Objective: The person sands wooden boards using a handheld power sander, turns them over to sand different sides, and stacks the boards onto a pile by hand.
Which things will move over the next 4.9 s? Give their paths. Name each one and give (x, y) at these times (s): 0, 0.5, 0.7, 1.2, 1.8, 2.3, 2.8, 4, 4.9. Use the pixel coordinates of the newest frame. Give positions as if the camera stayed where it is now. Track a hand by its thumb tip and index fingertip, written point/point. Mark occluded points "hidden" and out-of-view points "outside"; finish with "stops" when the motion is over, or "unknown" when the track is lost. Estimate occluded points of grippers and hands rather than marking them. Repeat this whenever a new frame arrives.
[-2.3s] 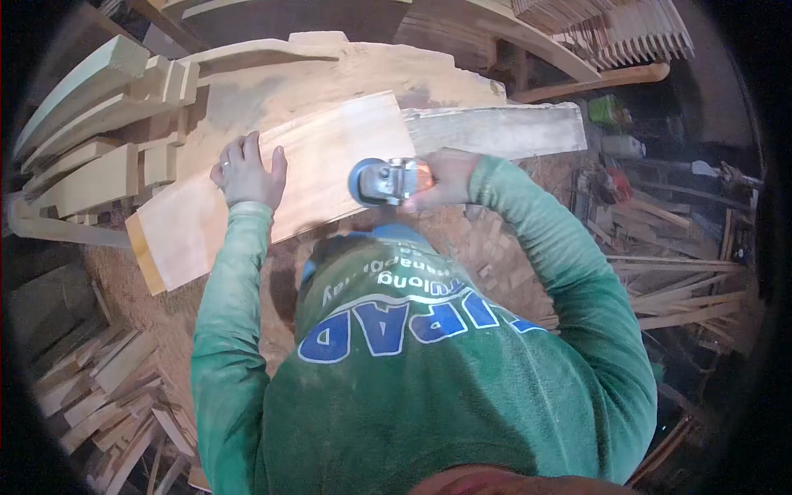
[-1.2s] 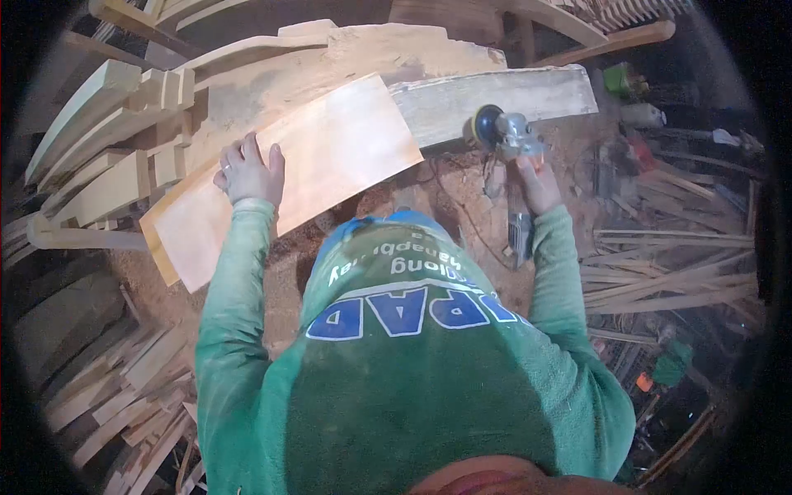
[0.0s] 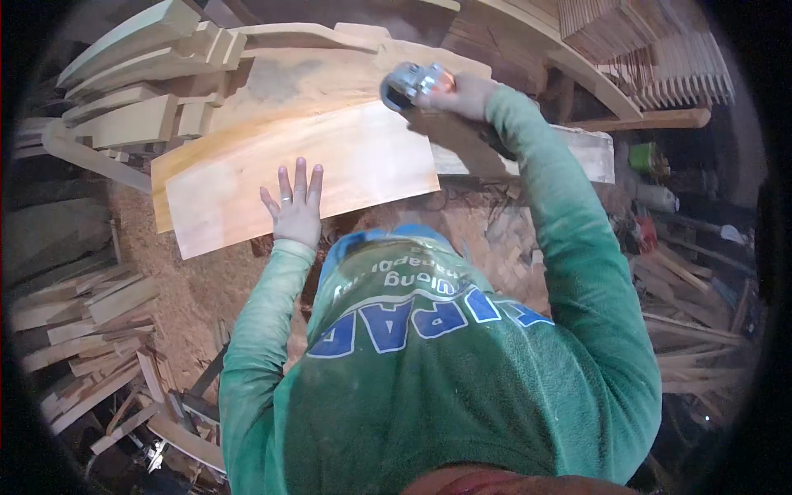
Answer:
orange and grey handheld power sander: (431, 84) (566, 187) (574, 187) (401, 153) (176, 204) (126, 224) (156, 215) (419, 139) (536, 247)
pair of pale wooden boards: (303, 171) (270, 177) (275, 151) (249, 167) (212, 178) (200, 165) (243, 155) (274, 162) (307, 112)
left hand: (304, 206)/(318, 168) (298, 187)/(307, 154) (299, 139)/(292, 121) (154, 216)/(149, 200) (172, 206)/(166, 192) (162, 203)/(160, 185) (173, 198)/(172, 186) (164, 209)/(160, 194) (249, 113)/(236, 101)
right hand: (420, 106)/(437, 98) (552, 203)/(552, 188) (562, 192)/(563, 172) (370, 184)/(394, 146) (167, 237)/(186, 188) (124, 255)/(133, 219) (146, 250)/(169, 204) (382, 163)/(407, 135) (523, 247)/(525, 240)

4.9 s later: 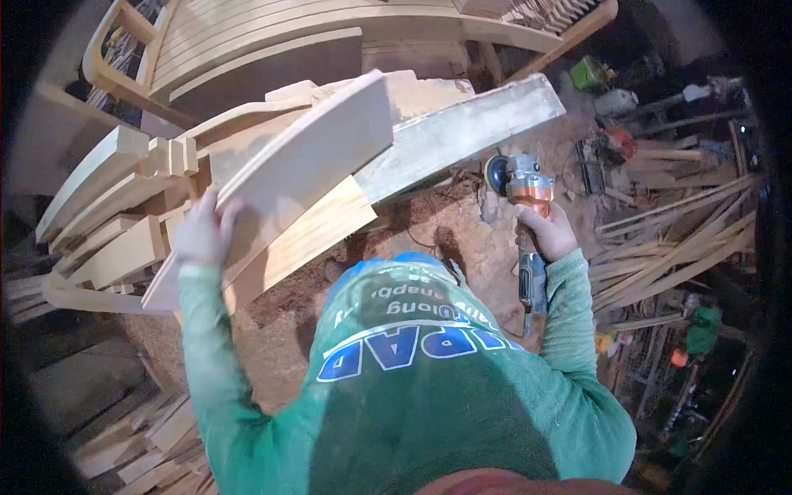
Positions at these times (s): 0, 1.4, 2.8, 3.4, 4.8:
orange and grey handheld power sander: (531, 202) (566, 198) (264, 300) (192, 356) (332, 217)
pair of pale wooden boards: (285, 179) (317, 201) (312, 215) (359, 155) (323, 214)
left hand: (235, 202)/(217, 196) (278, 264)/(288, 225) (210, 322)/(197, 309) stops
right hand: (520, 208)/(519, 202) (555, 199)/(554, 195) (262, 334)/(263, 276) (204, 380)/(184, 336) (322, 254)/(318, 200)

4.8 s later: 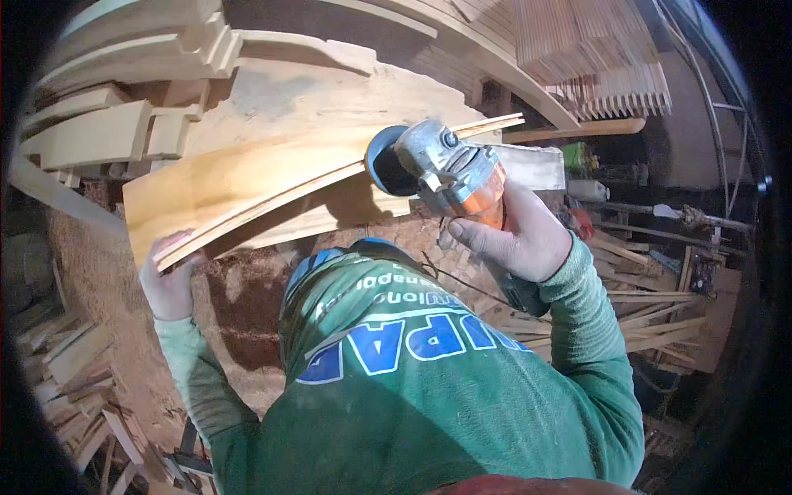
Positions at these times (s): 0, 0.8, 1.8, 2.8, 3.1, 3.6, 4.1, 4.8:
orange and grey handheld power sander: (476, 200) (562, 156) (549, 240) (548, 183) (523, 177) (514, 175) (508, 168) (506, 171)
pair of pale wooden boards: (334, 183) (322, 183) (369, 152) (334, 151) (334, 151) (334, 151) (346, 146) (348, 174)
left hand: (192, 257)/(182, 237) (188, 255)/(175, 241) (334, 201)/(327, 161) (525, 221)/(517, 215) (502, 206)/(494, 177) (509, 201)/(495, 180) (341, 148)/(360, 169) (341, 220)/(353, 201)
right hand: (459, 229)/(453, 178) (553, 162)/(546, 144) (547, 235)/(541, 226) (555, 184)/(545, 176) (518, 175)/(506, 172) (509, 163)/(491, 178) (497, 159)/(483, 176) (518, 178)/(498, 193)

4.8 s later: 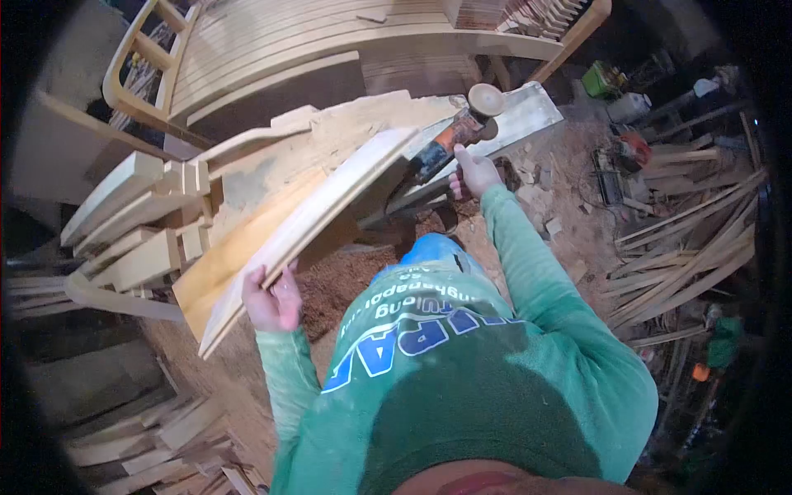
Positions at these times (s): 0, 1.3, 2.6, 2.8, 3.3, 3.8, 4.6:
pair of pale wooden boards: (309, 223) outside outside outside outside hidden hidden
left hand: (257, 270)/(269, 252) (455, 162)/(432, 146) (456, 159)/(434, 144) (456, 160)/(433, 144) (454, 158)/(434, 143) (452, 161)/(432, 142) (440, 176)/(421, 136)
right hand: (456, 145)/(455, 170) outside outside outside outside (572, 120)/(577, 124) (601, 227)/(599, 233)

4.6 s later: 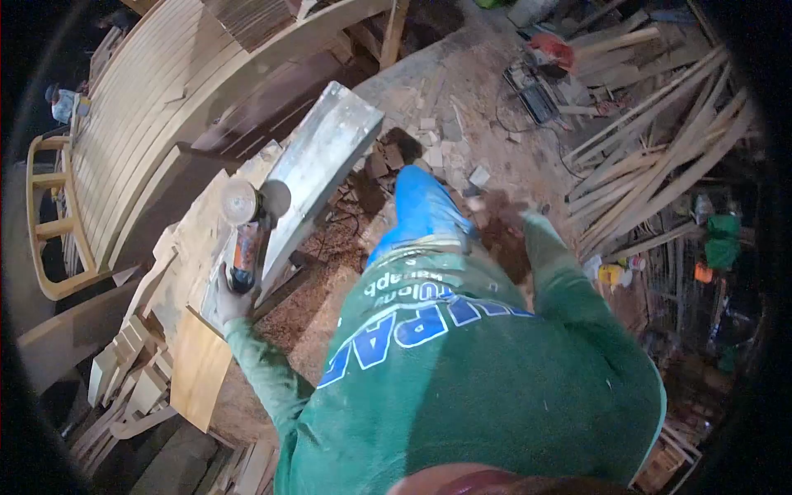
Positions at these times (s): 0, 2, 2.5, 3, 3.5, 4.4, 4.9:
orange and grey handheld power sander: (247, 241) hidden (158, 145) stops

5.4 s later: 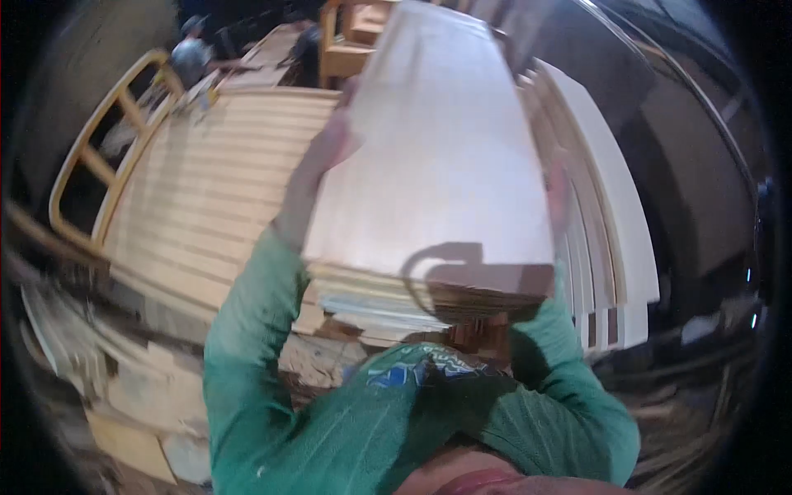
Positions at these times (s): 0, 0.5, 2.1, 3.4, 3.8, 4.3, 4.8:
left hand: (335, 110)/(371, 82) (300, 112)/(311, 91) unknown
right hand: (540, 160)/(539, 141) (511, 181)/(501, 155) unknown

